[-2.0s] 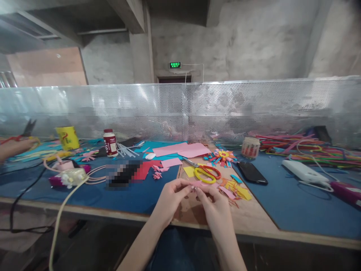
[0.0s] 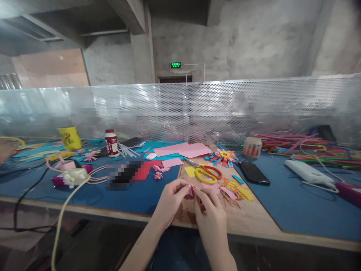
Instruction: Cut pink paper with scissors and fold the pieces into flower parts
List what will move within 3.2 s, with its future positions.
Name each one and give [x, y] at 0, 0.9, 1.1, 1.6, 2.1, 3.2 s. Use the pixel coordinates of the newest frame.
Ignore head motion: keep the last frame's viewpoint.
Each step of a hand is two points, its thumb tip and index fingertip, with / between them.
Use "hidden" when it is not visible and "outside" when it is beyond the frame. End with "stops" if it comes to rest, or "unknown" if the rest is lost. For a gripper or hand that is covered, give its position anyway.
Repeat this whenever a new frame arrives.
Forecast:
small folded pink paper piece: [191, 190] [191, 188] [191, 188] [192, 188] [196, 194] [195, 197]
left hand: [191, 186]/[194, 190] [191, 186]/[195, 188] [191, 185]/[195, 187] [195, 189]/[197, 189] [198, 192]/[197, 187] [200, 198]/[197, 183]
right hand: [198, 196]/[191, 190] [198, 199]/[189, 190] [198, 200]/[188, 189] [205, 202]/[193, 190] [198, 189]/[195, 186] [200, 190]/[196, 196]

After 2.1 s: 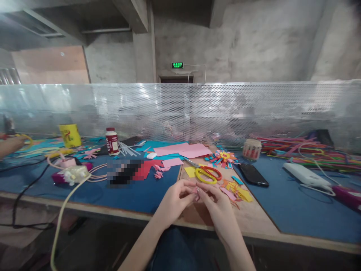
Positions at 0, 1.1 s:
right hand: [199, 188]/[195, 186] [201, 190]/[197, 196]

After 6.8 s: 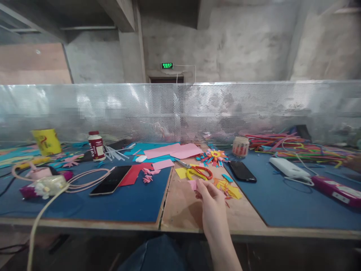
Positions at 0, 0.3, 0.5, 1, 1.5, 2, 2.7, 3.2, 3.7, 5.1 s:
small folded pink paper piece: [197, 190] [195, 190] [195, 190] [194, 186] [192, 184] [189, 189] [180, 192] [179, 194] [179, 192] [185, 193]
right hand: [200, 180]/[196, 186] [196, 182]/[193, 189] [195, 182]/[192, 188] [196, 181]/[193, 185] [197, 181]/[193, 181] [194, 186]/[188, 187] [187, 196]/[186, 195] [187, 198]/[185, 197] [186, 199]/[184, 197] [191, 190]/[187, 193]

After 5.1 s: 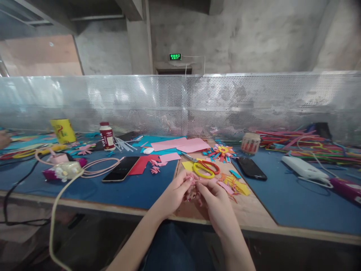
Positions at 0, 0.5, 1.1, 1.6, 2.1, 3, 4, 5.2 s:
right hand: [198, 182]/[194, 186] [198, 183]/[193, 185] [199, 182]/[191, 183] [197, 183]/[191, 183] [195, 184]/[192, 183] [195, 185]/[190, 184] [199, 182]/[197, 183] [202, 182]/[199, 179]

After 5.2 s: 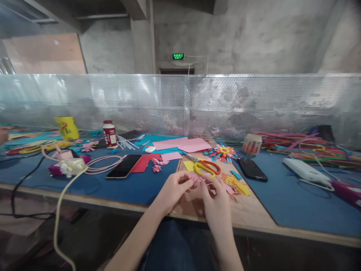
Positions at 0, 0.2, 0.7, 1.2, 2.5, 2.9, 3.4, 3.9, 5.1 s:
left hand: [197, 179]/[197, 184] [198, 180]/[198, 186] [196, 181]/[197, 187] [194, 177]/[196, 182] [198, 183]/[200, 188] [198, 183]/[200, 189] [197, 186]/[200, 190] [198, 185]/[202, 188] [196, 183]/[199, 192]
right hand: [203, 181]/[200, 178] [203, 181]/[199, 179] [200, 182]/[197, 182] [200, 188]/[193, 178] [202, 181]/[199, 183] [202, 182]/[199, 183] [201, 186]/[197, 186] [203, 186]/[199, 183] [203, 185]/[200, 184]

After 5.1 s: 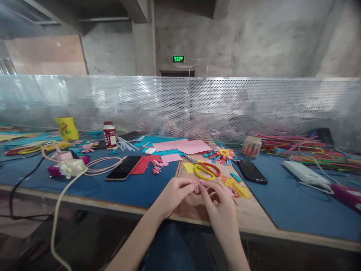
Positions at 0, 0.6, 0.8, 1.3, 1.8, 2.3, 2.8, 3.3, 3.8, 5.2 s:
left hand: [196, 186]/[199, 195] [199, 189]/[200, 191] [199, 189]/[201, 191] [198, 187]/[200, 190] [196, 184]/[198, 188] [196, 184]/[199, 186] [197, 184]/[199, 185] [199, 189]/[201, 192] [198, 188]/[201, 191] [201, 191]/[198, 178]
right hand: [203, 187]/[200, 186] [206, 189]/[201, 188] [206, 189]/[201, 189] [204, 189]/[200, 187] [202, 191]/[196, 185] [204, 192]/[196, 183] [202, 193]/[194, 183] [205, 187]/[199, 189] [204, 188]/[199, 188] [202, 187]/[199, 194]

